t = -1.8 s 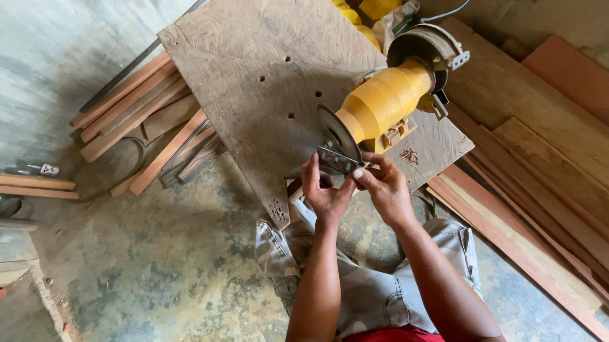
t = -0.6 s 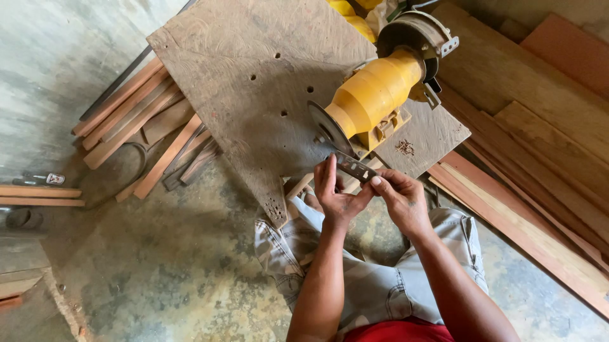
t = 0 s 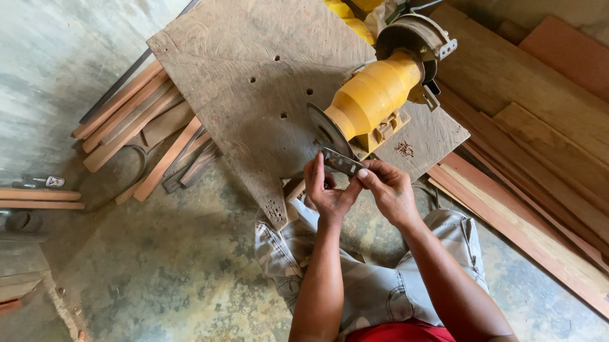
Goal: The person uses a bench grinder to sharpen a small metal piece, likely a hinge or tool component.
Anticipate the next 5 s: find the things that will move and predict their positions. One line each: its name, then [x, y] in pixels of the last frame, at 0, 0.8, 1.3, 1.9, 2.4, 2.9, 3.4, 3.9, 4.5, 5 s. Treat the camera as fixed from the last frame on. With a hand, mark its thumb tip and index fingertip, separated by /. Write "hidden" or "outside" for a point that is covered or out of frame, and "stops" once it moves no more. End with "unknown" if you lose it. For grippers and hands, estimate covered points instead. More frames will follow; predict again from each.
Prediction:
perforated metal planer blade: [342, 162] [334, 166] [361, 176] [352, 169] [341, 162] [345, 177] [362, 177] [354, 168] [341, 161] [333, 158]
left hand: [360, 173]/[320, 151] [353, 174]/[314, 158] [379, 190]/[340, 158] [368, 179]/[333, 153] [358, 173]/[320, 150] [361, 184]/[320, 163] [376, 190]/[341, 161] [368, 181]/[336, 154] [358, 172]/[320, 148] [351, 170]/[314, 152]
right hand: [363, 172]/[359, 169] [357, 177]/[364, 154] [380, 192]/[375, 186] [372, 181]/[367, 178] [361, 173]/[359, 165] [367, 192]/[362, 181] [382, 191]/[375, 188] [375, 181]/[369, 180] [362, 171]/[357, 168] [353, 169]/[353, 163]

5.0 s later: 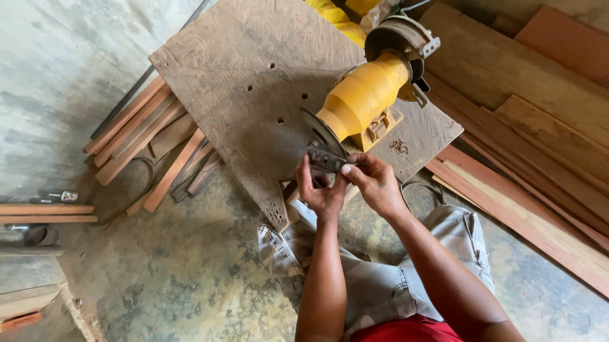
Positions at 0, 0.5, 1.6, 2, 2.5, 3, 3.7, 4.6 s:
perforated metal planer blade: [328, 161] [381, 204] [378, 206] [377, 207] [372, 201] [350, 188] [358, 180] [349, 174]
perforated metal planer blade: hidden [366, 209] [360, 212] [357, 212] [353, 208] [334, 201] hidden hidden
left hand: [346, 171]/[309, 155] [371, 230]/[379, 182] [375, 233]/[381, 181] [372, 233]/[375, 180] [369, 228]/[370, 178] [366, 206]/[334, 171] [371, 194]/[335, 169] [362, 185]/[328, 163]
right hand: [348, 170]/[348, 165] [393, 204]/[382, 214] [385, 232]/[385, 215] [390, 201]/[378, 204] [384, 192]/[371, 196] [370, 211]/[360, 194] [379, 191]/[373, 188] [368, 182]/[362, 174]

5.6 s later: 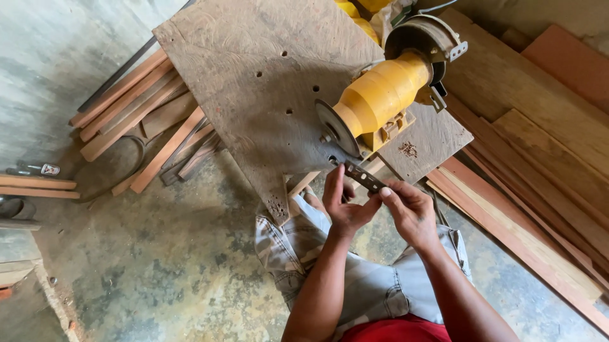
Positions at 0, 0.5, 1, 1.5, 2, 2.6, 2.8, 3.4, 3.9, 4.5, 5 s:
perforated metal planer blade: [364, 178] [370, 175] [365, 172] [357, 166] [362, 174] [368, 172] [367, 171] [358, 165] [345, 158] [368, 174] [364, 167]
left hand: [376, 190]/[340, 164] [383, 189]/[351, 159] [379, 186]/[346, 157] [373, 178]/[339, 152] [377, 188]/[339, 161] [383, 186]/[347, 157] [380, 186]/[347, 157] [374, 180]/[339, 151] [363, 171]/[325, 148] [382, 187]/[347, 158] [380, 181]/[343, 154]
right hand: [384, 193]/[380, 186] [390, 188]/[386, 185] [386, 184]/[381, 182] [379, 176]/[373, 174] [384, 186]/[379, 182] [390, 184]/[384, 182] [388, 184]/[382, 182] [379, 175]/[373, 175] [367, 167]/[365, 163] [387, 190]/[382, 187] [386, 179]/[381, 177]

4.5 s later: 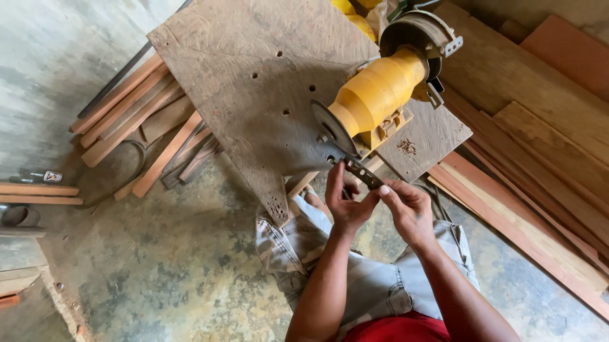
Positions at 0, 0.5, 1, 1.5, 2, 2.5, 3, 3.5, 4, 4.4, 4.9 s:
perforated metal planer blade: [364, 174] [360, 166] [345, 158] [364, 176] [362, 166] [348, 158] [352, 186] [399, 202] [399, 200] [398, 199] [381, 186]
perforated metal planer blade: hidden hidden hidden hidden hidden hidden [358, 214] [383, 222] [382, 218] [378, 210] [366, 217]
left hand: [378, 187]/[342, 159] [376, 180]/[338, 154] [366, 170]/[325, 149] [379, 188]/[339, 162] [379, 180]/[341, 153] [369, 171]/[329, 149] [345, 207]/[350, 169] [375, 217]/[402, 185] [384, 220]/[401, 182] [388, 220]/[398, 178] [347, 178]/[387, 186]
right hand: [384, 190]/[379, 186] [382, 178]/[378, 176] [368, 167]/[367, 159] [384, 191]/[380, 184] [383, 178]/[380, 177] [372, 167]/[369, 163] [387, 198]/[378, 195] [409, 196]/[400, 205] [398, 205]/[400, 209] [395, 220]/[399, 206] [402, 195]/[402, 176]

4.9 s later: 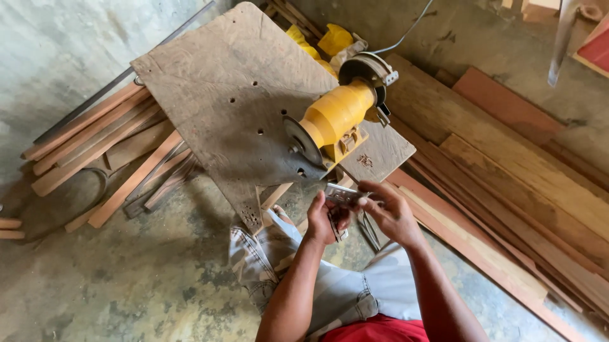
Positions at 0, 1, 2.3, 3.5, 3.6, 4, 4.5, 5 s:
perforated metal planer blade: [345, 196] [333, 189] [325, 177] [310, 165] [310, 165] [313, 165] [330, 171] [339, 179]
left hand: [315, 190]/[351, 197] [346, 201]/[313, 173] [338, 186]/[306, 163] [324, 172]/[296, 155] [324, 172]/[296, 155] [328, 175]/[299, 156] [343, 180]/[311, 160] [351, 189]/[318, 165]
right hand: [363, 200]/[362, 185] [341, 196]/[341, 187] [343, 191]/[342, 184] [325, 171]/[334, 169] [325, 171]/[334, 169] [330, 174]/[335, 170] [346, 183]/[345, 173] [355, 193]/[354, 185]

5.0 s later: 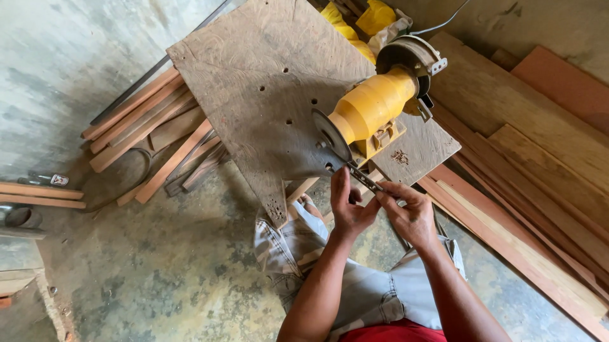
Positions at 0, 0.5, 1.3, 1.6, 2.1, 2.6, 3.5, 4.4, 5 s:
perforated metal planer blade: [365, 181] [361, 174] [345, 166] [338, 165] [379, 197] [401, 211] [404, 217] [441, 209] [450, 212]
perforated metal planer blade: hidden hidden hidden hidden hidden hidden hidden [402, 214] [428, 192]
left hand: [377, 193]/[343, 165] [373, 185]/[340, 160] [359, 176]/[329, 153] [355, 174]/[324, 153] [380, 219]/[373, 174] [396, 235]/[406, 187] [397, 241]/[410, 193] [403, 226]/[387, 176] [435, 208]/[415, 165]
right hand: [382, 197]/[381, 188] [377, 188]/[376, 180] [362, 176]/[365, 165] [354, 173]/[361, 160] [400, 206]/[392, 208] [402, 221]/[405, 216] [415, 204]/[404, 214] [445, 220]/[439, 219] [455, 221]/[450, 220]

